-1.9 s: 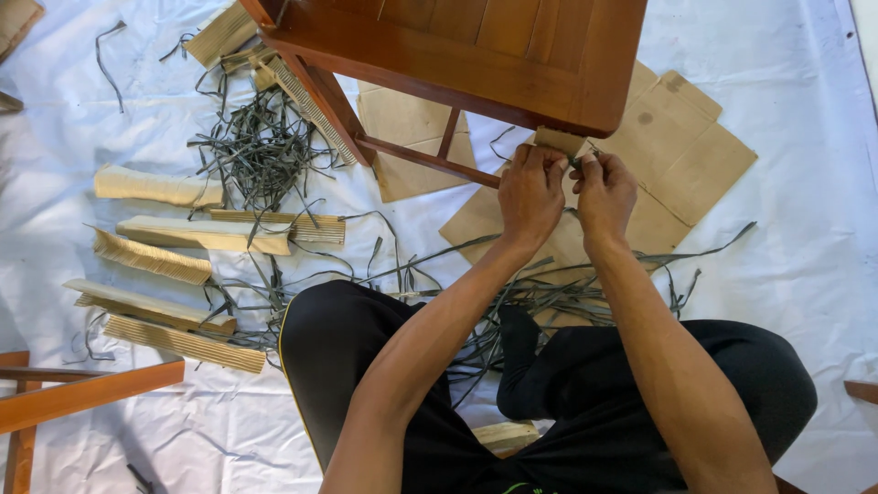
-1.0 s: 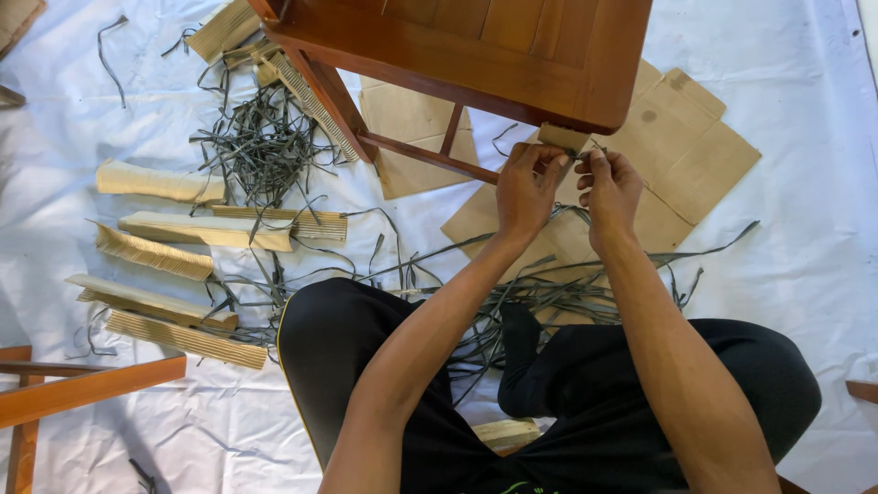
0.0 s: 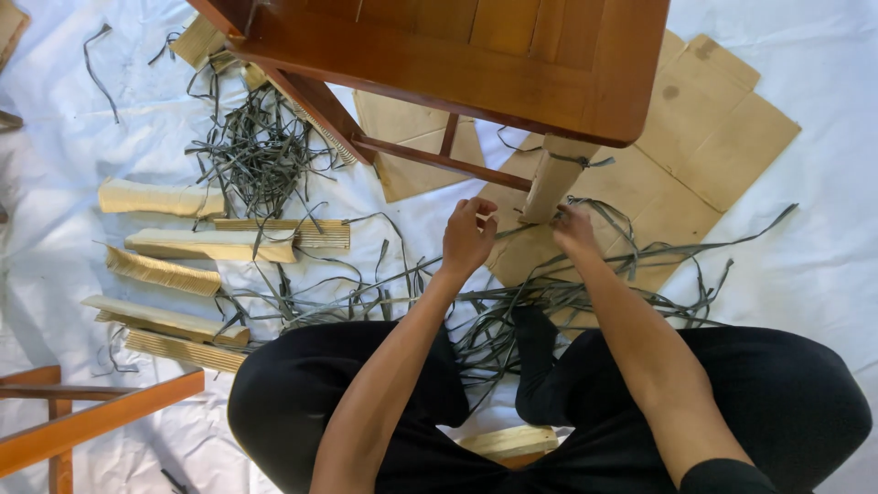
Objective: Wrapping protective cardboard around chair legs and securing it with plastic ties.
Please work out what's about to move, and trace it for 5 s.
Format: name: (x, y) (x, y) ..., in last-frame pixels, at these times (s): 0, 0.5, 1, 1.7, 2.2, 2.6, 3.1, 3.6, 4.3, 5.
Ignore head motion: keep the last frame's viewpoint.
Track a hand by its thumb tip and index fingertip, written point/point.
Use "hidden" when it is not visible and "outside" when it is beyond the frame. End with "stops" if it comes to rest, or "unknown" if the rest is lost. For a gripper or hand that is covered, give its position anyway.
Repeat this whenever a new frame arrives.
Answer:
dark gray plastic tie: (587, 204) (574, 211) (506, 236) (525, 192) (553, 221) (552, 219) (536, 209) (589, 149) (555, 148) (548, 150)
left hand: (493, 219)/(495, 211) (494, 224)/(494, 215) (494, 234)/(493, 227) (506, 207)/(504, 203) (533, 236)/(532, 236) (481, 211)/(490, 213) (459, 202)/(468, 201) (510, 139)/(523, 125) (542, 155)/(538, 164) (538, 172)/(542, 175)
right hand: (565, 204)/(560, 202) (537, 247)/(550, 229) (475, 284)/(478, 249) (509, 265)/(514, 243) (547, 229)/(541, 233) (609, 213)/(617, 212) (608, 185)/(608, 178) (598, 134)/(586, 134) (611, 154)/(607, 140) (594, 169)/(596, 176)

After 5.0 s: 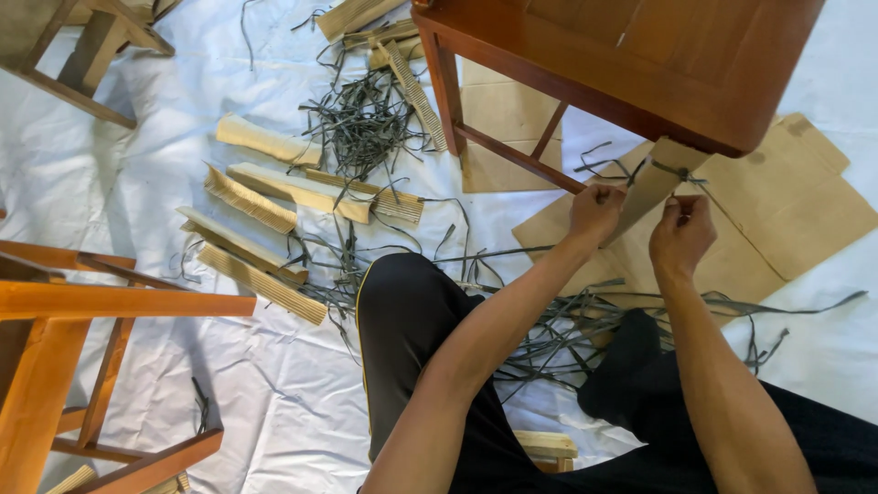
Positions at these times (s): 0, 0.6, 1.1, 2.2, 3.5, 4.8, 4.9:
dark gray plastic tie: (634, 176) (615, 190) (613, 196) (626, 210) (632, 202) stops
left hand: (619, 194)/(620, 199) (618, 194)/(611, 201) (618, 198)/(610, 205) (632, 207)/(619, 206) (637, 208)/(632, 203) (630, 201)/(620, 208) (628, 202)/(617, 209)
right hand: (675, 201)/(676, 209) (649, 212)/(646, 214) (635, 215)/(631, 218) (641, 214)/(627, 223) (649, 213)/(640, 221) (670, 197)/(656, 200) (655, 202)/(644, 206)

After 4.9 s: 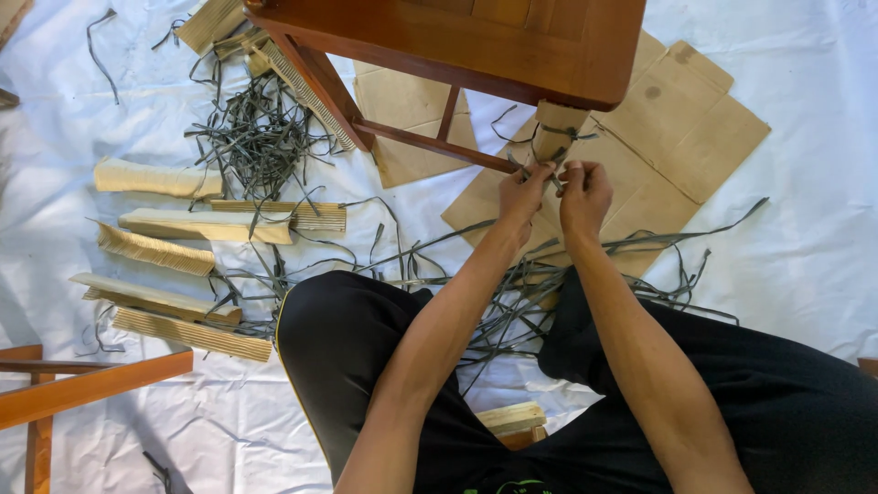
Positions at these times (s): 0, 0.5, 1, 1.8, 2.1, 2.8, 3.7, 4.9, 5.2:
left hand: (553, 167)/(546, 175) (553, 162)/(550, 179) (554, 164)/(547, 176) (556, 171)/(551, 178) (555, 170)/(549, 175) (548, 171)/(539, 180) (536, 172)/(528, 184) (561, 176)/(551, 182) (561, 175)/(551, 183)
right hand: (577, 162)/(568, 169) (562, 164)/(554, 169) (557, 166)/(554, 173) (573, 172)/(576, 172) (572, 169)/(576, 162) (585, 169)/(579, 173) (602, 156)/(595, 162) (580, 167)/(579, 170) (579, 168)/(578, 173)

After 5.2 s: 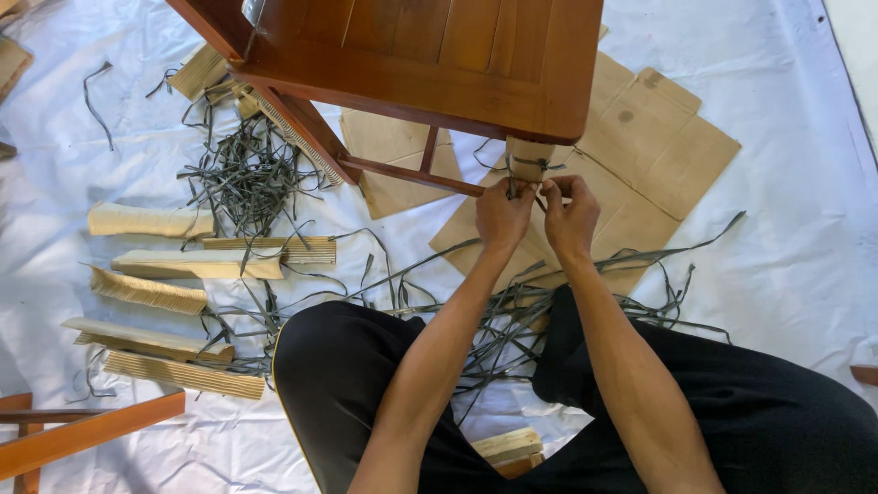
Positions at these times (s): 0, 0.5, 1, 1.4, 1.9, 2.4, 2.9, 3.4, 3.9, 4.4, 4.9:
left hand: (533, 189)/(525, 196) (532, 182)/(530, 192) (542, 184)/(533, 189) (538, 186)/(534, 191) (540, 186)/(537, 197) (534, 187)/(530, 200) (527, 187)/(529, 198) (534, 191)/(530, 186) (536, 196)/(530, 194) (530, 194)/(523, 194) (501, 188)/(510, 200)
right hand: (550, 181)/(549, 186) (540, 198)/(532, 203) (549, 182)/(569, 165) (548, 192)/(540, 185) (545, 183)/(548, 185) (540, 191)/(535, 185) (542, 187)/(536, 181) (542, 186)/(536, 187) (547, 184)/(544, 190) (557, 181)/(551, 191) (565, 184)/(555, 193)

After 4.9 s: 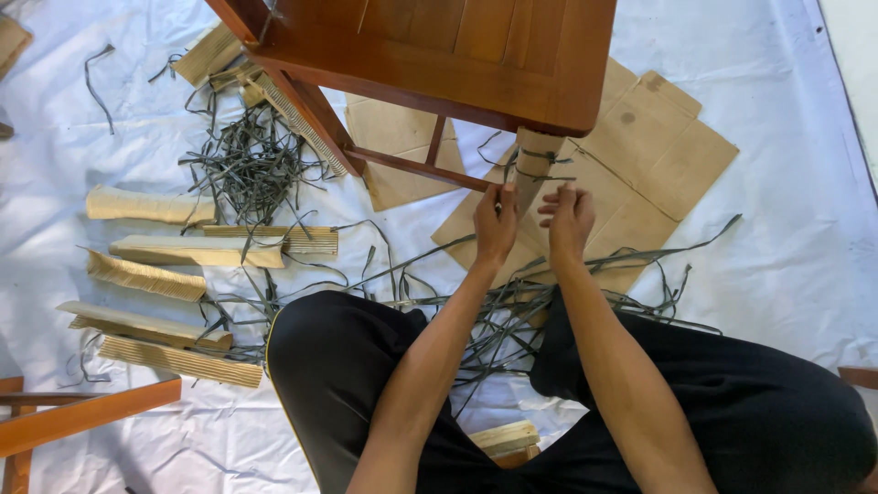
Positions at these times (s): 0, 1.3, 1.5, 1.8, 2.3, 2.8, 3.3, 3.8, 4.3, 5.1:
dark gray plastic tie: hidden (580, 177) (563, 165) (559, 173) (552, 182) (552, 187) (538, 195) stops
left hand: (509, 185)/(517, 198) (507, 259)/(503, 263) (493, 249)/(494, 237) (495, 193)/(499, 151) (501, 177)/(521, 143) (488, 186)/(491, 188) (494, 210)/(498, 209) stops
right hand: (572, 183)/(561, 192) (576, 195)/(570, 192) (563, 185)/(556, 181) (555, 170)/(548, 174) (548, 179)/(539, 175) (555, 179)/(552, 182) (544, 208)/(539, 207) stops

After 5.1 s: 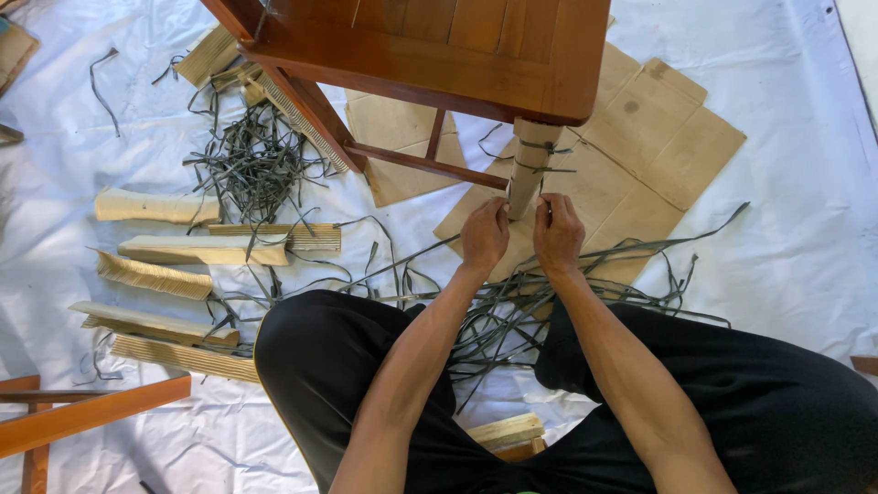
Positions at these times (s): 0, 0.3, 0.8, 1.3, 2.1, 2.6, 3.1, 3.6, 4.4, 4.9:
dark gray plastic tie: (539, 189) (538, 188) (533, 191) (526, 192) (524, 190) (524, 197) (520, 193) (520, 208) (522, 205) (520, 213)
left hand: (503, 207)/(508, 205) (503, 207)/(506, 205) (505, 208)/(508, 205) (502, 214)/(508, 207) (520, 218)/(525, 213) (524, 219)/(528, 215) (521, 217)/(525, 214) (514, 222)/(513, 207) (519, 209)/(524, 207) (500, 215)/(501, 209)
right hand: (543, 200)/(541, 201) (540, 200)/(539, 205) (533, 202)/(530, 194) (531, 199)/(532, 197) (535, 194)/(533, 191) (537, 191)/(535, 191) (535, 196)/(532, 193) (529, 210)/(528, 211) (538, 203)/(529, 199) (536, 200)/(527, 198)

